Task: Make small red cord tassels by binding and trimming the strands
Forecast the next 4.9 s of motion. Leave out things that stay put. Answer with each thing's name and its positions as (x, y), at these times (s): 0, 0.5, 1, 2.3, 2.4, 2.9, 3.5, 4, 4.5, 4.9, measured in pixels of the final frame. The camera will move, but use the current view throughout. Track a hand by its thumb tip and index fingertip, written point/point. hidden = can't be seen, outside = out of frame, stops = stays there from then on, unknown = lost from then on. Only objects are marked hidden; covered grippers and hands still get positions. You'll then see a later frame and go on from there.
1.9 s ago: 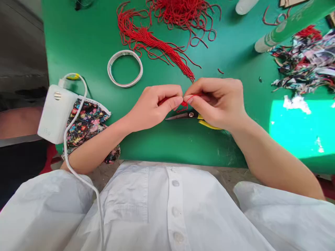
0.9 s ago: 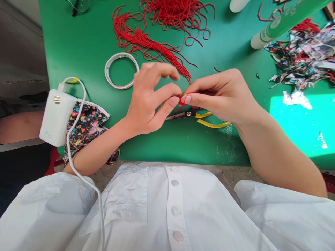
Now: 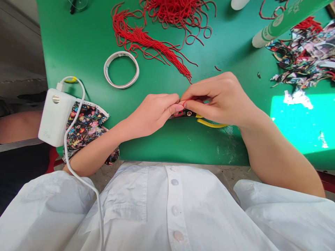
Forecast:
small red cord tassel with binding cord: (181, 107) (181, 105) (187, 115) (175, 89) (175, 89) (175, 90) (178, 89) (180, 101) (181, 98) (181, 98)
left hand: (189, 106)/(170, 115) (188, 105)/(179, 114) (197, 121)/(181, 124) (178, 85)/(167, 98) (177, 85)/(168, 97) (185, 89)/(171, 98) (188, 89)/(181, 93) (188, 106)/(184, 101) (187, 102)/(183, 100) (189, 100)/(183, 99)
right hand: (182, 100)/(183, 111) (181, 99)/(186, 108) (201, 74)/(195, 101) (179, 88)/(181, 92) (181, 89)/(180, 91) (184, 89)/(177, 97) (176, 98)/(184, 87) (186, 103)/(183, 105) (187, 94)/(187, 100) (190, 95)/(185, 99)

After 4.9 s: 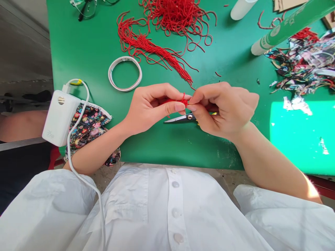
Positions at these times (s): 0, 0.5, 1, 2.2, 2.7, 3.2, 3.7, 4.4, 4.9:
small red cord tassel with binding cord: (182, 102) (172, 93) (180, 96) (177, 99) (178, 98) (172, 105) (170, 107) (174, 106) (169, 104)
left hand: (190, 105)/(184, 104) (182, 94)/(179, 93) (183, 94)/(179, 98) (189, 97)/(178, 101) (189, 98)/(174, 104) (194, 107)/(181, 111) (191, 110)/(179, 114) (181, 105)/(176, 110) (180, 109)/(177, 113)
right hand: (190, 100)/(186, 103) (187, 95)/(182, 98) (185, 98)/(189, 89) (180, 101)/(183, 106) (192, 92)/(193, 103) (192, 88)/(189, 99) (176, 92)/(187, 90) (181, 105)/(179, 105) (176, 107)/(184, 110)

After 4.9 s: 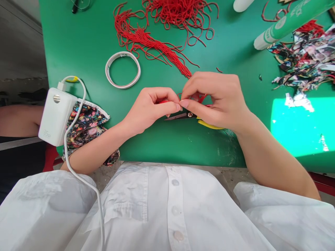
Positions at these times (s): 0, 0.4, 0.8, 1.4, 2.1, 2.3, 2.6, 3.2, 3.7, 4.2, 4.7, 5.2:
small red cord tassel with binding cord: (169, 102) (165, 101) (164, 101) (163, 102) (164, 102) (164, 101) (164, 102) (164, 101) (165, 97) (172, 101) (162, 94) (165, 99)
left hand: (180, 107)/(177, 111) (177, 103)/(173, 109) (176, 104)/(174, 109) (170, 104)/(170, 109) (174, 102)/(169, 107) (176, 104)/(171, 109) (176, 103)/(170, 108) (179, 100)/(174, 107) (179, 97)/(175, 104) (176, 96)/(174, 104) (180, 88)/(175, 98) (185, 95)/(179, 103)
right hand: (176, 104)/(185, 107) (180, 96)/(178, 100) (183, 98)/(180, 104) (179, 101)/(175, 106) (181, 94)/(175, 101) (178, 95)/(176, 103) (175, 92)/(179, 102) (174, 96)/(181, 101) (181, 100)/(183, 99) (194, 80)/(184, 79) (172, 94)/(168, 102) (180, 83)/(184, 87)

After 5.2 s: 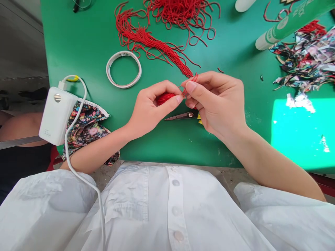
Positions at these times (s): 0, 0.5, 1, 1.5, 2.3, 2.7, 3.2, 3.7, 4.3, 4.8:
small red cord tassel with binding cord: (166, 98) (169, 102) (171, 100) (176, 94) (169, 99) (167, 100) (166, 102) (169, 103) (171, 100) (174, 96)
left hand: (187, 95)/(180, 102) (190, 102)/(187, 105) (192, 99)/(182, 103) (182, 83)/(178, 98) (190, 96)/(180, 104) (189, 98)/(178, 106) (182, 99)/(177, 107) (183, 100)/(181, 109) (184, 97)/(184, 104) (183, 84)/(176, 99)
right hand: (182, 82)/(186, 86) (184, 83)/(187, 88) (180, 83)/(183, 92) (196, 71)/(197, 86) (180, 100)/(185, 108) (178, 105)/(183, 112) (182, 101)/(190, 116) (178, 94)/(191, 111) (180, 93)/(195, 112) (184, 89)/(195, 108)

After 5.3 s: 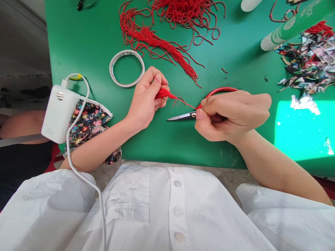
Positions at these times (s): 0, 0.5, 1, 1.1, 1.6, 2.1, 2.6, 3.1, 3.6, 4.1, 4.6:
small red cord tassel with binding cord: (164, 93) (168, 89) (181, 80) (177, 88) (176, 96) (168, 104) (165, 102) (174, 103) (176, 111) (176, 114) (182, 112)
left hand: (166, 64)/(164, 85) (152, 66)/(156, 83) (153, 59)/(159, 81) (151, 59)/(159, 82) (162, 67)/(159, 81) (172, 74)/(162, 92) (164, 68)/(165, 85) (177, 77)/(171, 92) (177, 84)/(171, 98) (169, 96)/(175, 100) (178, 78)/(167, 93)
right hand: (195, 110)/(212, 123) (198, 113)/(215, 125) (234, 72)/(237, 98) (227, 69)/(229, 94) (216, 70)/(228, 92) (206, 85)/(213, 104) (184, 101)/(205, 102) (184, 97)/(184, 102) (182, 106)/(182, 113) (182, 111)/(184, 116) (182, 107)/(191, 112)

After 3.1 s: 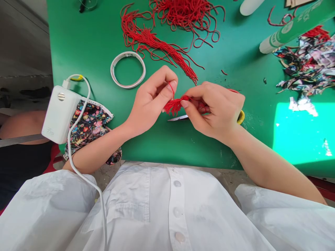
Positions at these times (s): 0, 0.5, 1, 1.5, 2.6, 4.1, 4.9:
small red cord tassel with binding cord: (174, 105) (176, 113) (176, 116) (183, 114) (191, 110) (190, 112) (192, 109)
left hand: (178, 79)/(172, 94) (178, 86)/(172, 100) (170, 97)/(176, 102) (179, 80)/(168, 95) (180, 106)/(173, 116) (168, 115)/(174, 125) (183, 106)/(177, 117)
right hand: (185, 99)/(184, 103) (182, 108)/(183, 114) (183, 112)/(184, 117) (183, 108)/(192, 113) (186, 106)/(192, 112) unknown

